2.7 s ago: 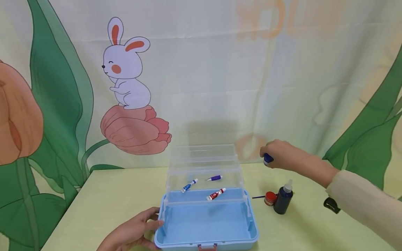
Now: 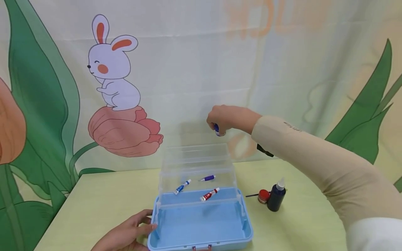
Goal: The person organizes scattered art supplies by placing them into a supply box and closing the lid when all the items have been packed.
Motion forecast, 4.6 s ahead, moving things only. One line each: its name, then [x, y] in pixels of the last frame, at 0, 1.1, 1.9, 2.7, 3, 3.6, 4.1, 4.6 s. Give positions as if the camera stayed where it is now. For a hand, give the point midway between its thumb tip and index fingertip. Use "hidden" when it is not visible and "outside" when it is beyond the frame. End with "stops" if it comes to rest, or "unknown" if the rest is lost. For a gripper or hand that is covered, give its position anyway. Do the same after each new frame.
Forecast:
small blue-lidded paint jar: [217, 130] [217, 139] [221, 141] [217, 150] stops
small red-lidded paint jar: [263, 197] [263, 197] [263, 197] [263, 197] [263, 197] [263, 197] [257, 203] [254, 204]
right hand: [213, 131] [211, 140] [213, 141] [218, 140] [234, 158] [252, 187] [247, 188] [244, 191]

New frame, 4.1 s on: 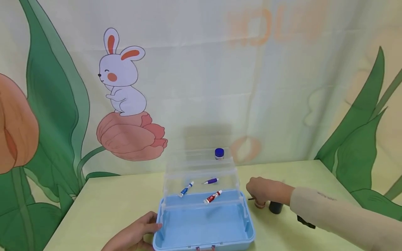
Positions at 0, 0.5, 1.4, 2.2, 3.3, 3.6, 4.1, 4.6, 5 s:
small red-lidded paint jar: [259, 204] [256, 206] [256, 205] [253, 203] [261, 190] [260, 183] [254, 174] [245, 167] [241, 162]
right hand: [249, 190] [247, 193] [247, 192] [242, 195] [248, 185] [248, 178] [242, 171] [236, 164] [231, 162]

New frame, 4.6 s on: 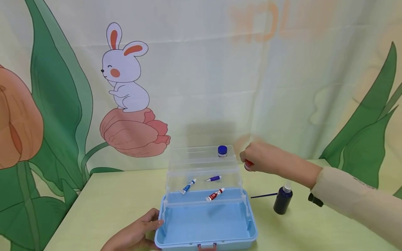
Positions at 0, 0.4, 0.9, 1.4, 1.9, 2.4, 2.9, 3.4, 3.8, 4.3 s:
small red-lidded paint jar: [249, 165] [244, 161] [238, 154] [232, 147] [225, 143] [219, 143] [213, 141] [210, 145] stops
right hand: [239, 162] [234, 160] [228, 155] [224, 149] [219, 144] [214, 143] [208, 141] [206, 143] stops

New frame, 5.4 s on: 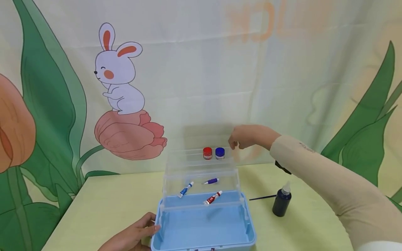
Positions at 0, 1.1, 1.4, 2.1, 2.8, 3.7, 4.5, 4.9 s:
thin blue paintbrush: [274, 196] [273, 197] [273, 198] [276, 187] [277, 172] [267, 172] [247, 166] [238, 163]

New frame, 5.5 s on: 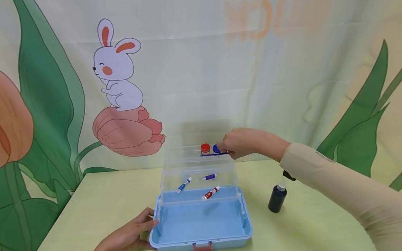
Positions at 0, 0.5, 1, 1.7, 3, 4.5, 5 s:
thin blue paintbrush: [225, 153] [216, 151] [210, 153] [203, 155] [204, 161] stops
dark blue squeeze bottle: [278, 197] [278, 197] [278, 197] [278, 197] [278, 197] [270, 197] [269, 196]
right hand: [223, 151] [215, 148] [207, 150] [201, 153] [256, 162] [256, 189] [257, 185]

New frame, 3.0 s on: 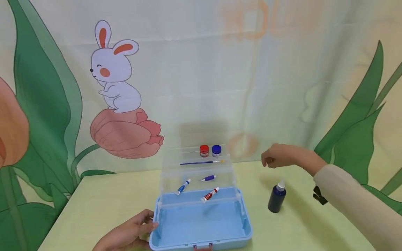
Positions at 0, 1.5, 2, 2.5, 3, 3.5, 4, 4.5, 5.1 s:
dark blue squeeze bottle: [277, 197] [269, 197] [269, 196] [266, 197] [265, 198] [262, 191] [257, 188] [251, 185] [241, 186]
right hand: [255, 162] [256, 189] [256, 185] [254, 190] [253, 190] [250, 184] [242, 180] [238, 178] [231, 181]

